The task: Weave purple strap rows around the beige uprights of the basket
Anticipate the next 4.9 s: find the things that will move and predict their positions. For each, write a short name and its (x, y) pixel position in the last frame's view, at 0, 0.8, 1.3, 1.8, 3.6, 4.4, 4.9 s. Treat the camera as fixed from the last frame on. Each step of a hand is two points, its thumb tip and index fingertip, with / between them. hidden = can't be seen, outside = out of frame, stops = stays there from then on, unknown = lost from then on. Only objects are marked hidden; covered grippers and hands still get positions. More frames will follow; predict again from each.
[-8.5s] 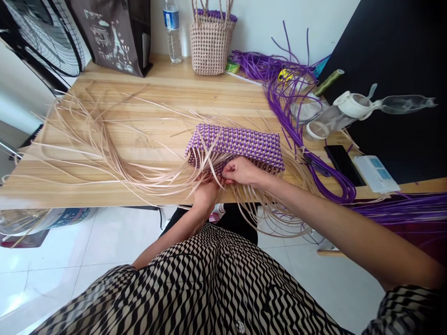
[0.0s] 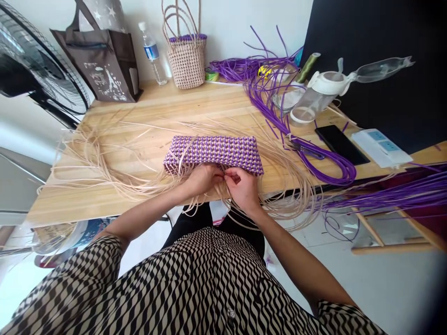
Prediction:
left hand: (222, 177)/(224, 180) (222, 175)/(220, 179) (221, 174)/(220, 177) (219, 174)/(218, 177) (214, 180)/(214, 182) stops
right hand: (227, 176)/(224, 173) (226, 183)/(221, 181) (226, 187)/(217, 180) (224, 187)/(217, 183) stops

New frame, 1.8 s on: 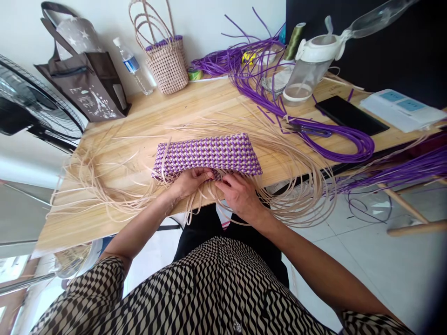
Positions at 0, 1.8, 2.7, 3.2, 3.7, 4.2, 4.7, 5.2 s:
left hand: (213, 174)/(214, 177) (210, 181)/(211, 183) stops

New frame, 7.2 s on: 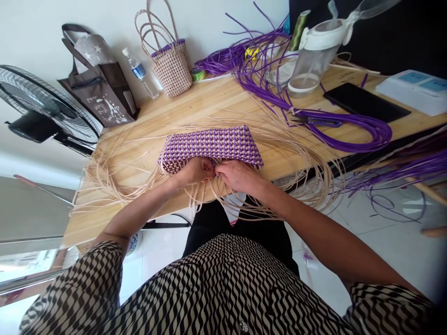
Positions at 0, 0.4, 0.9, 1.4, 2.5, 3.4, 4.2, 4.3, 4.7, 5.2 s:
unfinished purple and beige woven basket: (210, 149) (208, 150) (198, 153) (204, 152) (207, 153) (208, 153) (207, 153) (206, 154) (207, 153) (210, 152)
purple-handled pliers: (317, 121) (317, 121) (311, 116) hidden (233, 184) (235, 185) (232, 187) (231, 187) stops
right hand: (222, 172)/(218, 176) (248, 171)/(238, 168) (330, 120)/(324, 120) unknown

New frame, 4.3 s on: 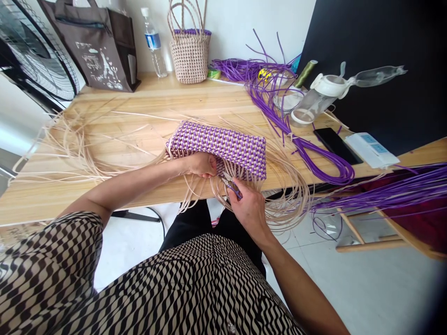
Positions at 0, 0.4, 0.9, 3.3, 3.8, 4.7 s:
unfinished purple and beige woven basket: (217, 150) (218, 149) (221, 149) (231, 150) stops
purple-handled pliers: (233, 188) (232, 189) (232, 190) (250, 181) stops
left hand: (214, 176)/(214, 175) (214, 175)/(215, 176) (214, 176)/(215, 174) (229, 171)/(228, 176) (228, 170)/(228, 177) (223, 172)/(226, 175)
right hand: (231, 189)/(232, 178) (229, 191)/(232, 180) (229, 193)/(231, 182) (246, 185)/(246, 177) stops

